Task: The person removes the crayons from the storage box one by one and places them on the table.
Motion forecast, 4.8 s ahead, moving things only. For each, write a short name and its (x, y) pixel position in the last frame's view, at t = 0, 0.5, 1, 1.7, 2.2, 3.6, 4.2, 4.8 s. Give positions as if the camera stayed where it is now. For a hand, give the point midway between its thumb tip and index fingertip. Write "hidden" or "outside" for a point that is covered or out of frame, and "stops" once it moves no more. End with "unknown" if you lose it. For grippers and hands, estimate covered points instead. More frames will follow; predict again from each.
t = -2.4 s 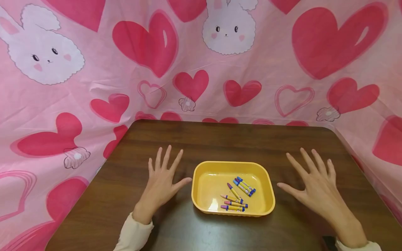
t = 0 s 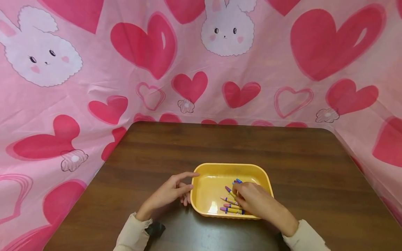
purple crayon with yellow wrapper: (232, 195) (235, 196) (235, 192) (249, 188) (255, 184) (276, 191) (276, 197) (276, 198)
right hand: (236, 199) (239, 199) (238, 197) (245, 190) (258, 189) (279, 195) (279, 200) (282, 191)

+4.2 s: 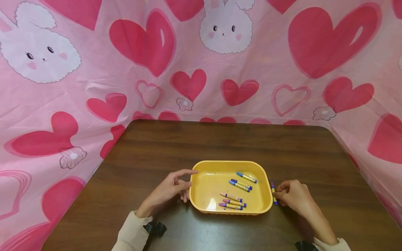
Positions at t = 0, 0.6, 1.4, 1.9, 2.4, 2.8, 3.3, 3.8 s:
right hand: (277, 196) (280, 187) (268, 179) (248, 175) (242, 176) (244, 181) stops

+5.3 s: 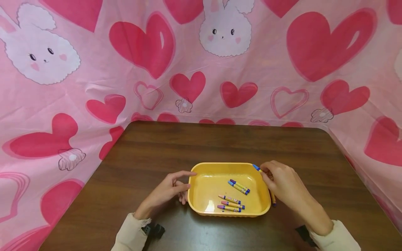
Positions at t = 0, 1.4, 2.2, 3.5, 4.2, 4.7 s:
blue crayon with yellow wrapper: (262, 172) (276, 193) stops
right hand: (263, 174) (276, 192) (280, 196) (265, 175) (245, 177) (242, 186)

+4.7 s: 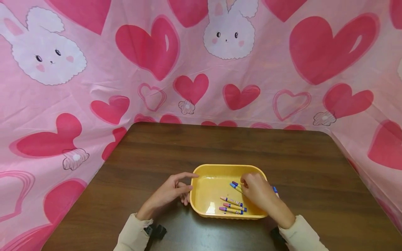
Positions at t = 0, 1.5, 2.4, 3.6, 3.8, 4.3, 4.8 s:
dark violet crayon with yellow wrapper: (240, 186) (242, 184) (253, 178) (284, 193) (284, 197) stops
right hand: (244, 188) (245, 188) (256, 181) (287, 195) (286, 199) stops

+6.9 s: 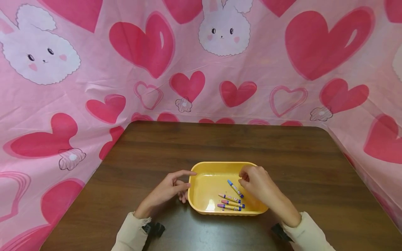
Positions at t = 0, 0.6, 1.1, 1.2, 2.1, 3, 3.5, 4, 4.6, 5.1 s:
light blue crayon with yellow wrapper: (236, 189) (236, 189) (234, 189) (234, 189) (235, 186) (247, 185) (258, 182) (278, 184) (283, 193) (282, 192)
right hand: (241, 181) (237, 187) (232, 192) (232, 192) (234, 190) (247, 187) (259, 185) (279, 184) (285, 194) (283, 194)

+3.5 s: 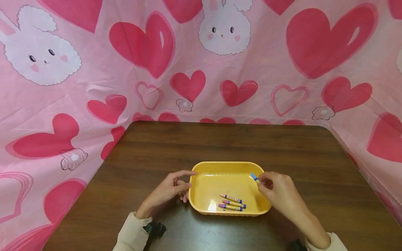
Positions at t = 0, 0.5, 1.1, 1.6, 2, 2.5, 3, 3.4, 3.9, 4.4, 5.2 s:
light blue crayon with yellow wrapper: (259, 182) (279, 184) (284, 193) (283, 192) (282, 191) stops
right hand: (260, 185) (280, 184) (286, 194) (285, 194) (285, 194) (290, 187) (283, 180) (260, 180) (240, 182) (235, 191) (232, 200)

